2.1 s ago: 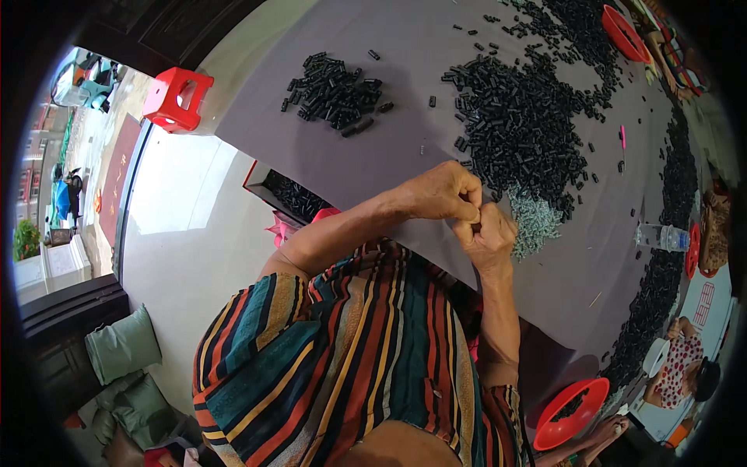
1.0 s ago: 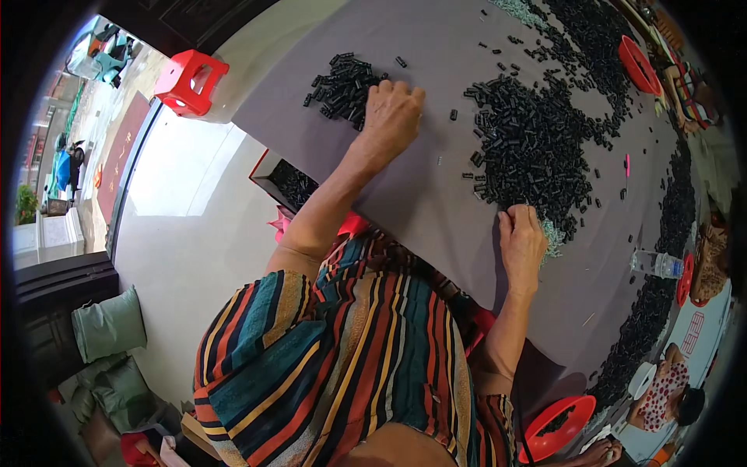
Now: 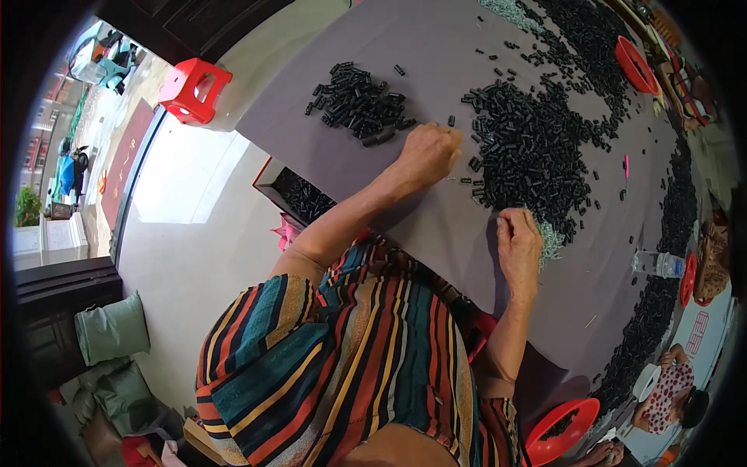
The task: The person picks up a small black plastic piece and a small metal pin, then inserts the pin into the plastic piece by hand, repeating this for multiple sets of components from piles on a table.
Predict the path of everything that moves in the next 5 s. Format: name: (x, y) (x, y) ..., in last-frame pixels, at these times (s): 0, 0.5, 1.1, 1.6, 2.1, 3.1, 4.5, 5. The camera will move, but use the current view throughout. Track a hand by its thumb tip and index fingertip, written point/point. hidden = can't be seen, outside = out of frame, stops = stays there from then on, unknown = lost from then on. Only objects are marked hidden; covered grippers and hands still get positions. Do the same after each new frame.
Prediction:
small black plastic piece: hidden hidden hidden (500, 178) (511, 216) stops
small metal pin: hidden hidden hidden hidden (523, 213) (522, 216) (509, 191) (516, 211)
left hand: (459, 154)/(452, 148) (470, 159)/(465, 152) (469, 128)/(469, 127) (493, 177)/(496, 171) (505, 220)/(506, 214) (510, 222)/(510, 214) (505, 194)/(503, 189) (508, 216)/(507, 207)
right hand: (506, 215)/(507, 211) (496, 212)/(501, 208) (461, 180)/(461, 173) (507, 199)/(508, 190) (529, 215)/(531, 211) (526, 217)/(529, 212) (517, 222)/(522, 216) (516, 220)/(520, 211)

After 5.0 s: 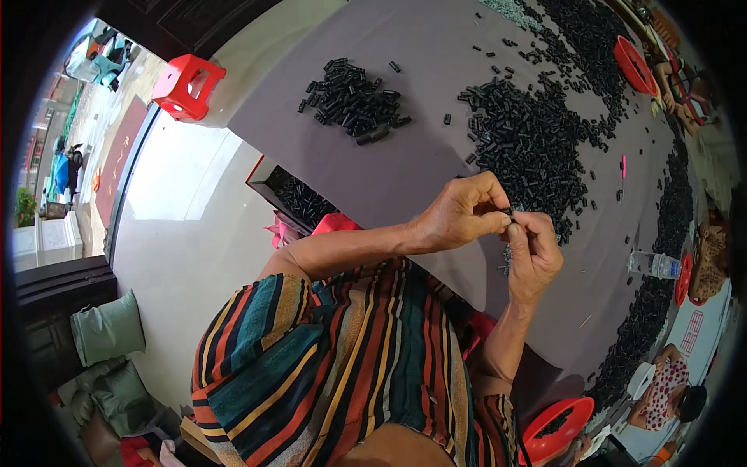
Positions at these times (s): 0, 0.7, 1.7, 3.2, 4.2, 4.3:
small black plastic piece: (511, 217) (522, 225) (504, 218) (436, 122) hidden hidden
left hand: (503, 216)/(502, 207) (510, 226)/(510, 221) (499, 218)/(494, 216) (436, 122)/(430, 119) (466, 177)/(466, 174) (468, 178)/(467, 174)
right hand: (511, 220)/(515, 211) (530, 225)/(533, 216) (496, 220)/(518, 211) (523, 222)/(525, 217) (529, 221)/(530, 217) (534, 225)/(534, 221)

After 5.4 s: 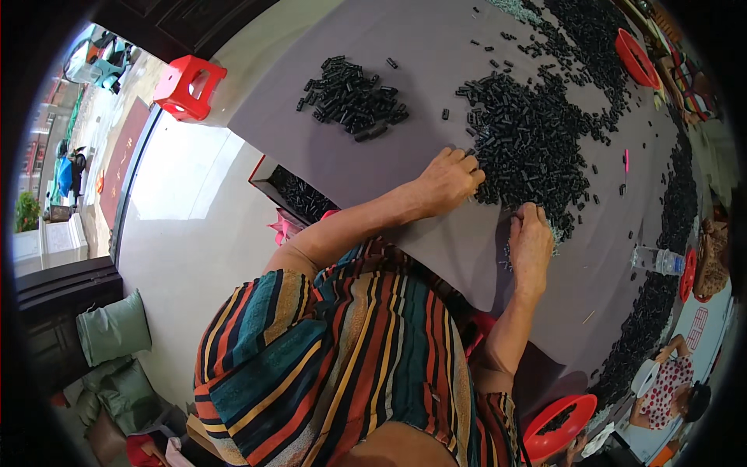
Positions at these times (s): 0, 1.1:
left hand: (470, 187)/(472, 179) (483, 167)/(481, 163)

